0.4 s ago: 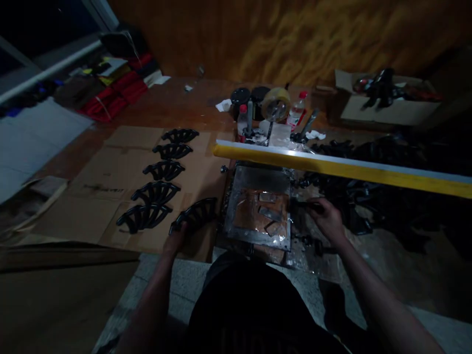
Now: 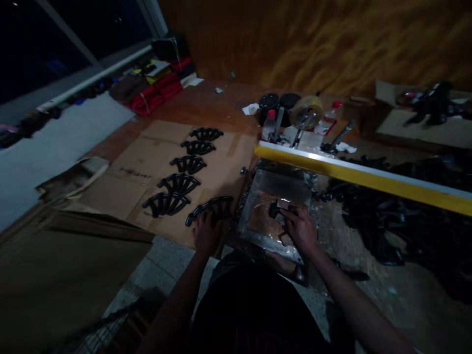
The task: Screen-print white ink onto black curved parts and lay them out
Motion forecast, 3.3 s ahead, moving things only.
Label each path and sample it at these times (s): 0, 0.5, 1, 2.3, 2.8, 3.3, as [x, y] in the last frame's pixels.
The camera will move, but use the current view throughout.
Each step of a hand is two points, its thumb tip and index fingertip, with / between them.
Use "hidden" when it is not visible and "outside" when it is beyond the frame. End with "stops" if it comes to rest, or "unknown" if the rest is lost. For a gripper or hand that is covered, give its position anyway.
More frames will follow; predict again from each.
aluminium printing screen with yellow edge: [350, 172] [350, 172] [350, 172] [350, 172] [337, 181] [288, 220]
bunch of black curved parts: [211, 209] [209, 208] [209, 163] [234, 140] stops
left hand: [220, 220]/[212, 213] [223, 218]/[217, 206] [218, 178]/[216, 168] [231, 181]/[232, 175] [254, 157]/[260, 159] [254, 211]/[251, 199]
right hand: [290, 217]/[281, 212] [224, 211]/[228, 213] [222, 187]/[222, 179] unknown

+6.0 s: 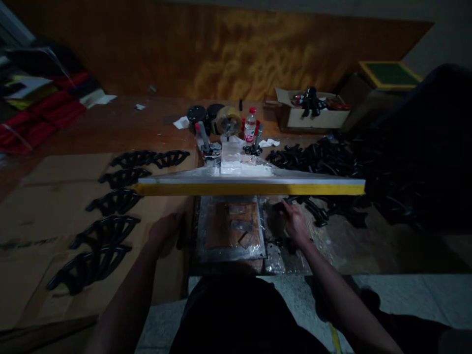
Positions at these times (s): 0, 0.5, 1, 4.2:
aluminium printing screen with yellow edge: [247, 182] [259, 186] [248, 218] [245, 220]
black curved plastic part: [282, 208] [230, 217] hidden [163, 229]
right hand: [281, 213]/[278, 203] [236, 222]/[229, 217] [270, 189]/[271, 182] unknown

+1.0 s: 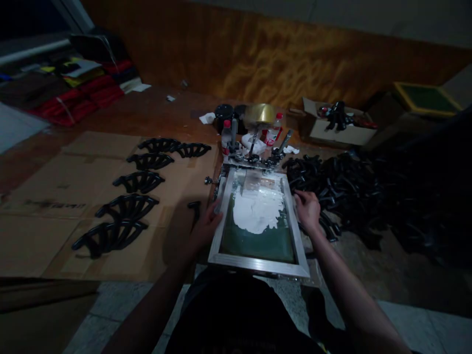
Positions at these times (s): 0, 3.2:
left hand: [222, 212]/[221, 203] [218, 202]/[225, 201]

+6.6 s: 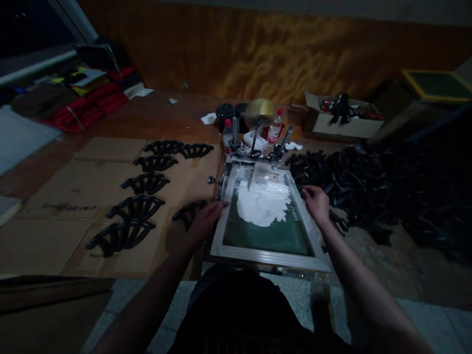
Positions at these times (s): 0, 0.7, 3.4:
small ink-covered squeegee: [260, 176] [254, 217] [261, 148]
left hand: [222, 203]/[228, 202] [227, 218]/[227, 210] [220, 201]/[225, 198]
right hand: [297, 189]/[293, 187] [257, 222]/[254, 223] [291, 193]/[294, 188]

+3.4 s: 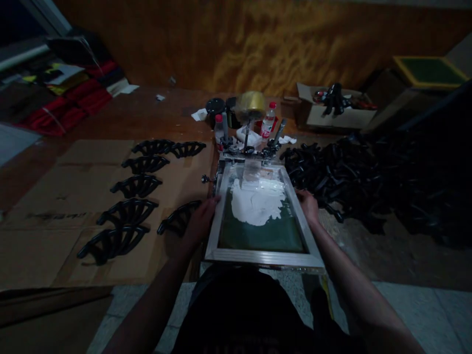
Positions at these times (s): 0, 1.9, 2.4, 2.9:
aluminium printing screen with yellow edge: [260, 213] [295, 169] stops
black curved plastic part: hidden [240, 213] [201, 221] [162, 229]
black curved plastic part: hidden [310, 243] [288, 226] [269, 211]
left hand: [214, 202]/[219, 198] [243, 212]/[248, 218] unknown
right hand: [286, 189]/[289, 183] [247, 216]/[246, 213] unknown

